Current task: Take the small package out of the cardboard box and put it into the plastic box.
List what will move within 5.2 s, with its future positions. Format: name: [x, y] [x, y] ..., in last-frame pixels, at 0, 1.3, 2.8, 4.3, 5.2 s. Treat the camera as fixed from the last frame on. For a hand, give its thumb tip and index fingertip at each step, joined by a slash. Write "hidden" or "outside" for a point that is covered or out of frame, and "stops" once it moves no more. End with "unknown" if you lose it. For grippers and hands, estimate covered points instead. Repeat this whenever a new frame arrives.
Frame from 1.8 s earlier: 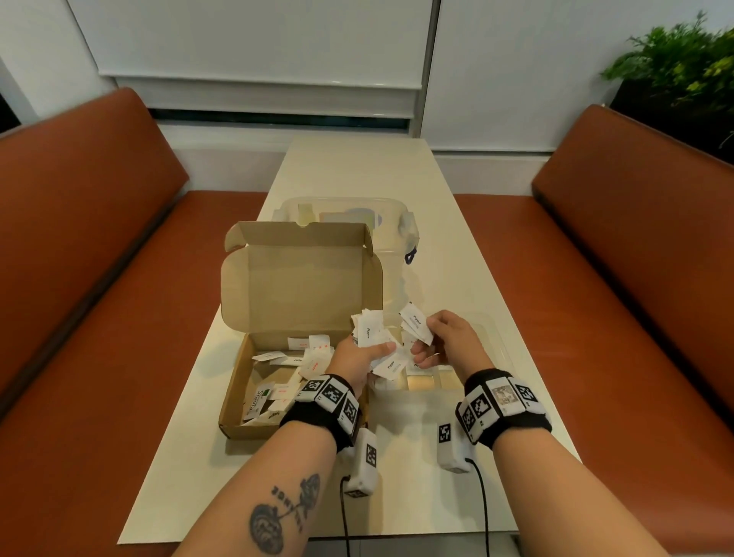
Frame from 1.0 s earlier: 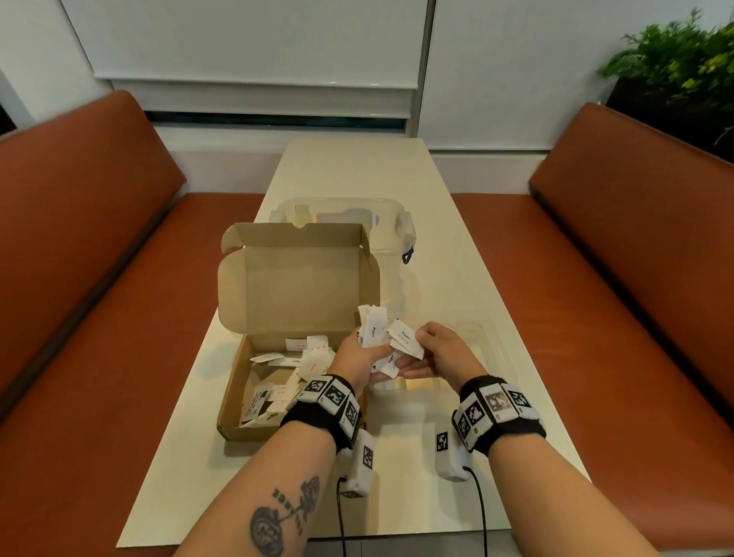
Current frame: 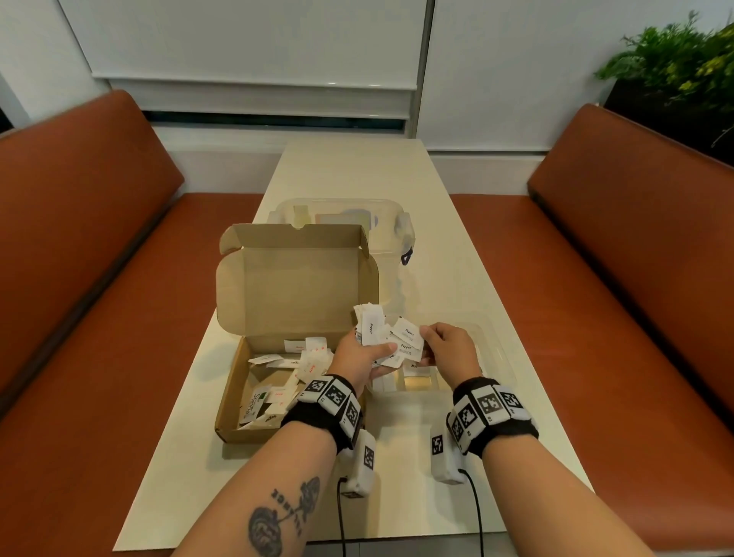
small white pepper packet: [407, 338] [399, 353] [415, 364] hidden hidden
right hand: [424, 327]/[417, 342] [422, 363]/[417, 354] [421, 359]/[420, 361] [385, 358]/[403, 341] [415, 357]/[412, 352]

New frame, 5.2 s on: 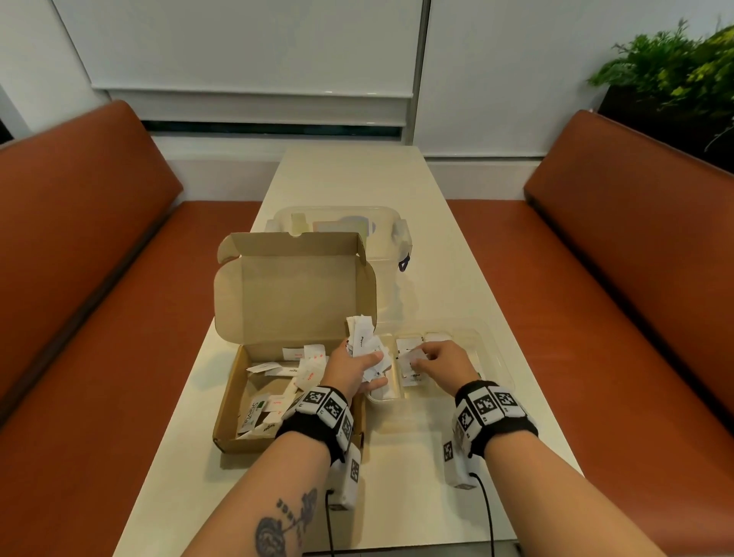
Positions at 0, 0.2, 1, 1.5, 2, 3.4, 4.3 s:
bunch of small white packets: [368, 348] [368, 349] [367, 347] [368, 346] [368, 346] [361, 344] [346, 349]
small white pepper packet: hidden hidden hidden hidden hidden [373, 334] [388, 330]
left hand: [382, 355]/[375, 337] [382, 354]/[375, 337] [383, 355]/[377, 335] [383, 357]/[376, 336] [384, 357]/[378, 336] [382, 351]/[378, 335] [352, 336]/[363, 343]
right hand: [414, 363]/[410, 359] [424, 363]/[424, 366] [409, 374]/[411, 372] [409, 373]/[419, 368] [407, 376]/[416, 367] [383, 335]/[384, 333] [391, 341]/[381, 326]

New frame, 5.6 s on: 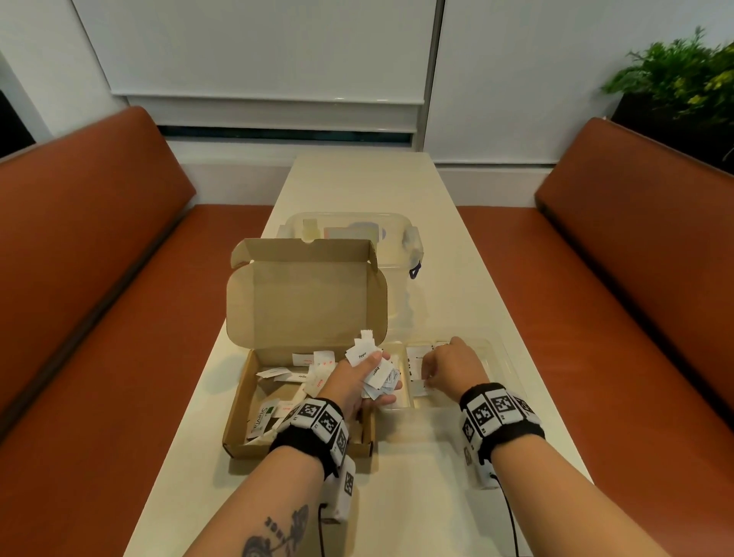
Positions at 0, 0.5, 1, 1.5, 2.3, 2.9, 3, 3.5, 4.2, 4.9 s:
small white pepper packet: hidden hidden [384, 369] [387, 366] [423, 370] [419, 370] [417, 369] hidden hidden hidden
small white pepper packet: hidden hidden hidden hidden hidden hidden hidden [376, 352] [381, 357] [407, 348]
left hand: [380, 352]/[390, 358] [381, 353]/[390, 359] [384, 349]/[389, 353] [380, 345]/[387, 349] [382, 353]/[388, 358] [386, 354]/[388, 356] [387, 355]/[388, 356] [392, 358]/[394, 352] [400, 381]/[393, 355] [393, 366]/[391, 354]
right hand: [426, 374]/[421, 373] [421, 383]/[426, 372] [378, 368]/[397, 368] [381, 376]/[394, 360] [430, 372]/[426, 371] [428, 375]/[424, 372] [415, 366]/[419, 362] [376, 356]/[372, 346] [379, 361]/[377, 356] [413, 344]/[411, 342]

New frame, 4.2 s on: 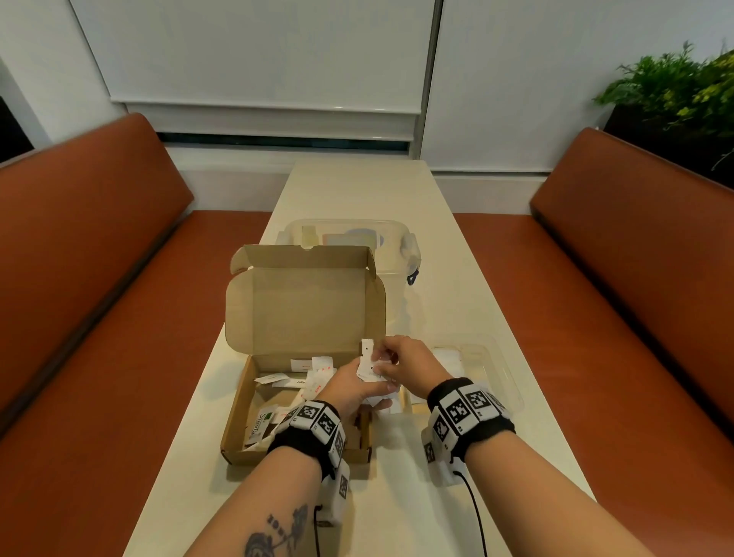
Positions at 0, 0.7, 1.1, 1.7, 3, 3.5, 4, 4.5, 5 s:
small white pepper packet: [380, 363] [405, 354] [419, 375] [417, 375] hidden hidden hidden hidden hidden
small white pepper packet: hidden hidden hidden hidden [393, 356] [401, 357] [420, 376] [419, 376] hidden
left hand: [398, 387]/[391, 361] [392, 372]/[389, 360] [391, 373]/[386, 360] [391, 373]/[386, 360] [381, 354]/[389, 358] [378, 356]/[385, 360] [379, 357]/[385, 360] [381, 358]/[386, 362] [388, 360]/[391, 360]
right hand: [377, 367]/[375, 362] [411, 350]/[409, 348] [426, 384]/[424, 384] [420, 389]/[426, 382] [392, 363]/[399, 345] [413, 360]/[421, 357] [426, 386]/[427, 385] [428, 385]/[424, 387] [389, 362]/[392, 348]

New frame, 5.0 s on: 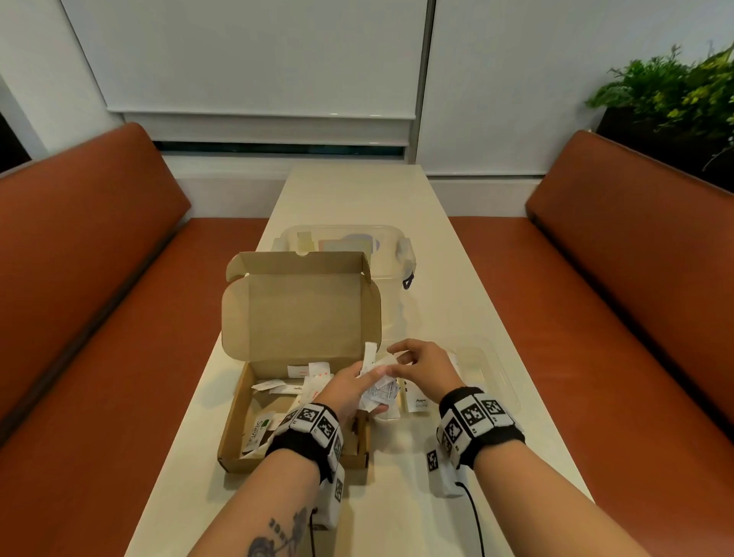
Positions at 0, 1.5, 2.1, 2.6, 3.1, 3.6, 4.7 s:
bunch of small white packets: [377, 381] [375, 383] [374, 388] [376, 384] [399, 386] [427, 390] [415, 379]
green and white stevia packet: hidden hidden [398, 379] [447, 361] [467, 375] [486, 364] hidden
long white stick packet: [369, 357] [368, 359] [366, 358] [366, 358] [391, 357] [414, 358] [398, 352]
left hand: [384, 364]/[387, 365] [389, 379]/[387, 373] [382, 360]/[385, 367] [384, 368]/[385, 368] [411, 371]/[410, 371] [434, 372]/[435, 370] [422, 363]/[420, 361]
right hand: [385, 366]/[388, 353] [396, 376]/[407, 371] [397, 388]/[405, 384] [445, 364]/[451, 362] [475, 374]/[474, 360] [502, 364]/[496, 364] [440, 353]/[434, 348]

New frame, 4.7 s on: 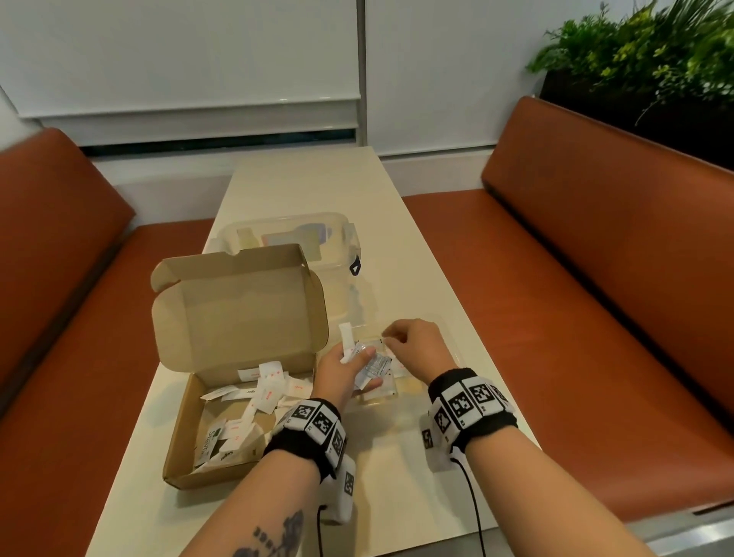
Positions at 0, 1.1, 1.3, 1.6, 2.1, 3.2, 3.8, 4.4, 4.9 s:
bunch of small white packets: [367, 365] [366, 365] [362, 364] [360, 369] [359, 365] [346, 369] stops
green and white stevia packet: [375, 364] [390, 362] [427, 343] [425, 351] [425, 354] [425, 356] hidden hidden hidden
small white packet: hidden hidden hidden hidden hidden [349, 366] [403, 350] [400, 358] [397, 360]
long white stick packet: [347, 341] [356, 338] [349, 338] [347, 341] [347, 337] [339, 342] [331, 361] [333, 362] [337, 363]
left hand: [372, 348]/[370, 347] [375, 350]/[376, 343] [367, 347]/[368, 343] [362, 344]/[365, 348] [351, 339]/[366, 346] [339, 340]/[356, 348] [331, 347]/[344, 354] [332, 347]/[347, 355] [337, 349]/[350, 356]
right hand: [388, 336]/[384, 332] [397, 352]/[388, 342] [438, 340]/[435, 331] [439, 344]/[426, 347] [437, 348]/[429, 355] [344, 381]/[349, 357] [408, 349]/[405, 354] [415, 350]/[404, 355] [413, 358]/[405, 355]

